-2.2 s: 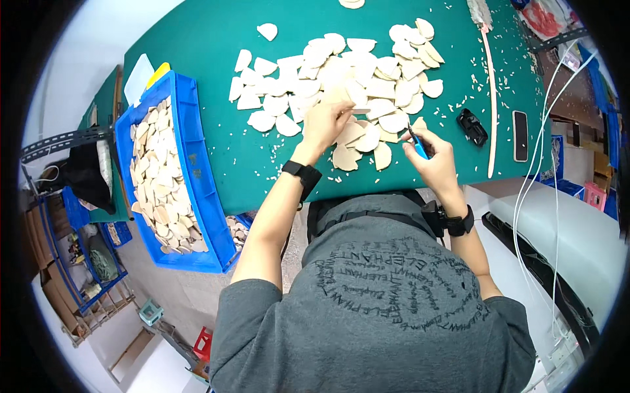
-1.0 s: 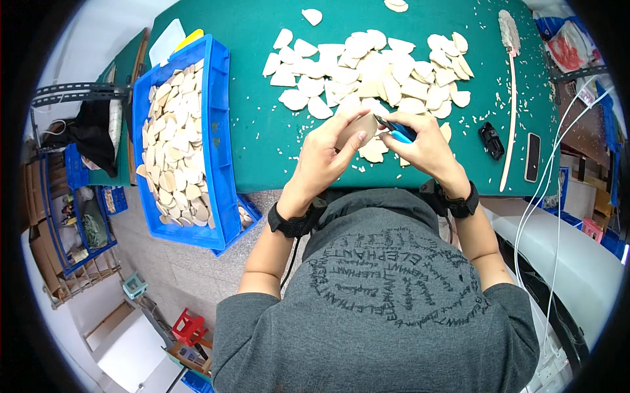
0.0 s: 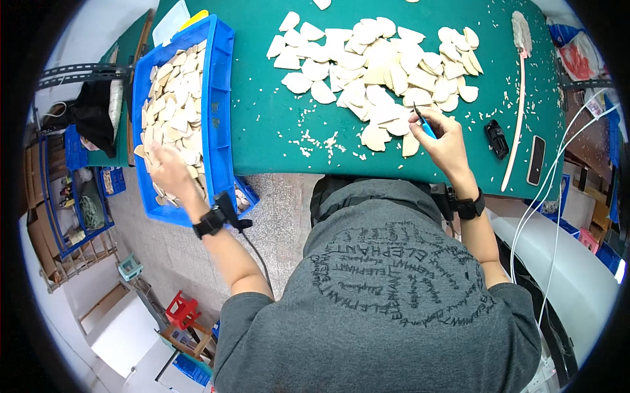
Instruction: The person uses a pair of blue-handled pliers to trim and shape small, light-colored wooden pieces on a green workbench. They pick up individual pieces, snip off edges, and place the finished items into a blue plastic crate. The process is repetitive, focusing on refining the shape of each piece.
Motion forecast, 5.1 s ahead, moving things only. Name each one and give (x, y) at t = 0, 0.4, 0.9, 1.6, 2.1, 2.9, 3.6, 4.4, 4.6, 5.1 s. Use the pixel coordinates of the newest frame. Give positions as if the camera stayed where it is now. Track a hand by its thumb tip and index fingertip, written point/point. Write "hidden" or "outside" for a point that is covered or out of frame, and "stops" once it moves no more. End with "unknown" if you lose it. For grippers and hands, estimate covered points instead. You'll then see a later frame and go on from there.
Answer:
blue-handled pliers: (424, 124) (438, 130) (430, 137) (410, 127) (409, 127) (431, 117) (396, 114) (407, 118) stops
half-round wooden piece: (373, 139) (373, 139) (365, 122) (367, 119) (366, 120) (343, 133) hidden hidden hidden hidden
half-round wooden piece: hidden hidden hidden hidden hidden hidden (381, 117) (367, 117) (365, 117) (364, 112)
left hand: (162, 140)/(178, 143) (201, 132)/(191, 133) (374, 126)/(369, 113) (374, 125)/(368, 107) (371, 127)/(366, 108) (358, 123)/(350, 126) (298, 123)/(296, 122) (372, 115)/(370, 98) stops
right hand: (412, 127)/(412, 117) (428, 132)/(427, 125) (419, 137)/(420, 127) (398, 131)/(399, 110) (395, 130)/(397, 108) (417, 117)/(418, 110) (390, 120)/(397, 111) (391, 123)/(394, 106) (391, 125)/(392, 106) (393, 120)/(391, 105)

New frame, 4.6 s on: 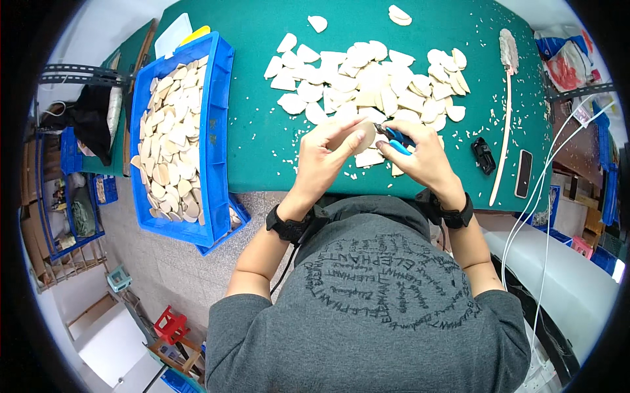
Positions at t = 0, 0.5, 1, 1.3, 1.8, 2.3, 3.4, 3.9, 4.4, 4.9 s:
blue-handled pliers: (395, 139) (394, 138) (414, 137) (436, 146) (515, 169) (524, 179) (526, 178) (455, 140) (424, 133) (416, 131)
half-round wooden piece: (357, 138) (356, 133) (333, 140) (319, 145) (309, 135) (338, 129) (280, 148) hidden hidden hidden
left hand: (362, 136)/(361, 118) (363, 134)/(364, 116) (348, 128)/(347, 125) (317, 110)/(331, 130) (310, 109)/(312, 131) (330, 102)/(338, 134) (268, 117)/(275, 144) (196, 173)/(201, 126) outside (362, 203)/(355, 139)
right hand: (381, 144)/(383, 127) (383, 140)/(382, 126) (402, 138)/(405, 133) (423, 145)/(424, 140) (507, 165)/(516, 167) (515, 173)/(525, 177) (512, 172)/(527, 175) (450, 142)/(457, 131) (417, 140)/(422, 131) (393, 140)/(401, 128)

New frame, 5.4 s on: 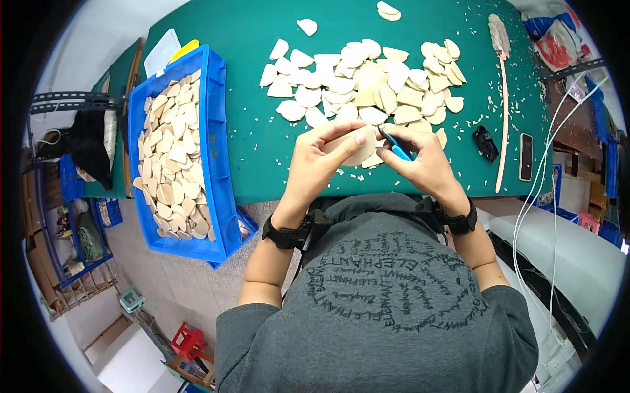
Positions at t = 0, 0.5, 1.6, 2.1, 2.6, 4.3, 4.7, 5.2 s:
blue-handled pliers: (397, 146) (395, 138) (369, 131) (374, 128) (395, 142) (396, 146) (408, 127) (371, 161)
half-round wooden piece: (354, 146) (353, 137) (326, 160) (323, 172) (252, 163) hidden hidden hidden
half-round wooden piece: hidden hidden hidden hidden (384, 136) (362, 146) (313, 160) hidden
left hand: (362, 137)/(363, 125) (364, 130)/(361, 115) (325, 150)/(325, 134) (332, 148)/(331, 156) (235, 142)/(243, 144) (363, 147)/(362, 130) (323, 145)/(321, 135) (186, 169)/(183, 165)
right hand: (381, 154)/(379, 133) (384, 146)/(379, 125) (351, 144)/(353, 135) (356, 137)/(358, 136) (394, 149)/(397, 134) (390, 152)/(386, 131) (398, 133)/(397, 123) (377, 161)/(368, 151)

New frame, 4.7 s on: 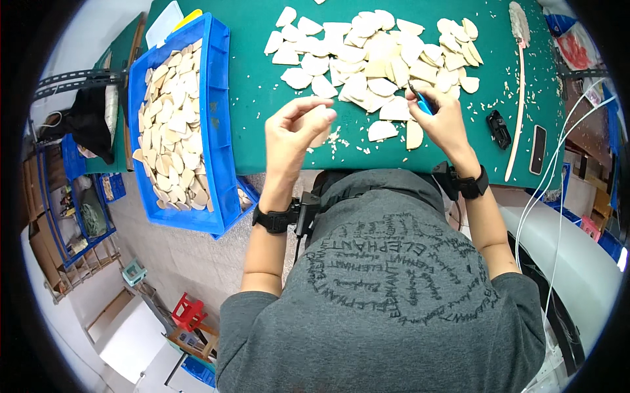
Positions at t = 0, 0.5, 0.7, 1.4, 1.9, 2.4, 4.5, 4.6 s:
blue-handled pliers: (421, 102) (379, 135) (379, 132) (416, 121) (415, 120) (424, 105) (419, 116) (418, 116)
half-round wooden piece: (382, 131) (380, 134) (380, 134) (371, 117) (371, 116) (325, 126) hidden hidden
half-round wooden piece: (396, 110) (396, 110) (396, 110) (396, 110) (396, 110) (396, 110) (373, 92) (370, 92)
left hand: (328, 113)/(327, 103) (184, 136)/(181, 133) (331, 114)/(343, 127) (378, 116)/(376, 104) (381, 117)/(376, 104) (348, 116)/(336, 119) (388, 92)/(380, 74) (387, 92)/(377, 74)
right hand: (410, 107)/(410, 97) (385, 135)/(377, 124) (387, 136)/(378, 124) (399, 124)/(400, 101) (403, 123)/(400, 103) (411, 106)/(412, 101) (405, 121)/(407, 100) (404, 121)/(404, 100)

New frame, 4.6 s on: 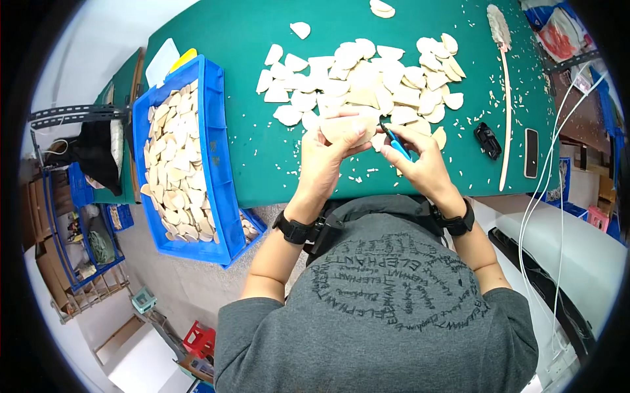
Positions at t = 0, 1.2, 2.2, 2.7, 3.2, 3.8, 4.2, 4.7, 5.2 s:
blue-handled pliers: (397, 144) (372, 136) (351, 155) (369, 147) (377, 147) (385, 143) (384, 123) (355, 150) (344, 152)
half-round wooden piece: (348, 129) (325, 137) hidden hidden hidden hidden hidden hidden hidden
half-round wooden piece: hidden hidden (332, 148) (324, 142) (332, 142) (333, 148) (250, 180) hidden hidden
half-round wooden piece: hidden hidden hidden hidden hidden hidden hidden (349, 141) (289, 146)
left hand: (362, 128)/(354, 110) (332, 131)/(324, 122) (331, 134)/(341, 136) (331, 144)/(332, 127) (341, 146)/(338, 129) (342, 145)/(341, 134) (241, 160)/(247, 173) (281, 143)/(305, 149) (296, 145)/(300, 125)
right hand: (383, 152)/(384, 130) (362, 143)/(359, 129) (361, 152)/(350, 135) (356, 156)/(358, 134) (366, 154)/(364, 132) (376, 149)/(372, 138) (379, 130)/(382, 117) (357, 150)/(346, 134) (326, 161)/(331, 144)

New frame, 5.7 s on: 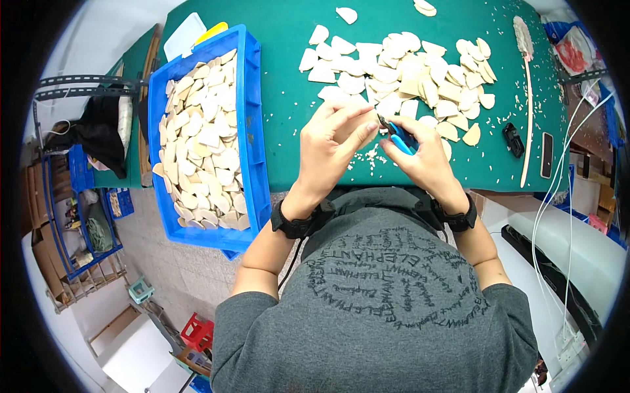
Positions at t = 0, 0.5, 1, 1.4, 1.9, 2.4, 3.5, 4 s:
blue-handled pliers: (399, 137) (396, 135) (420, 115) (389, 102) (392, 129) (399, 133) (402, 129) (385, 115)
half-round wooden piece: (356, 129) (353, 126) (296, 147) (177, 169) hidden hidden hidden hidden
half-round wooden piece: hidden hidden hidden (385, 112) (373, 131) (363, 129) (351, 134) (185, 164)
left hand: (374, 127)/(369, 106) (372, 129)/(367, 108) (294, 124)/(300, 123) (186, 160)/(182, 158) (368, 120)/(378, 135) (363, 127)/(363, 110) (357, 129)/(357, 120) (198, 144)/(199, 149)
right hand: (383, 143)/(385, 124) (387, 143)/(384, 127) (408, 119)/(412, 114) (387, 112)/(393, 98) (381, 138)/(382, 119) (393, 141)/(390, 116) (393, 136)/(390, 123) (379, 124)/(387, 113)

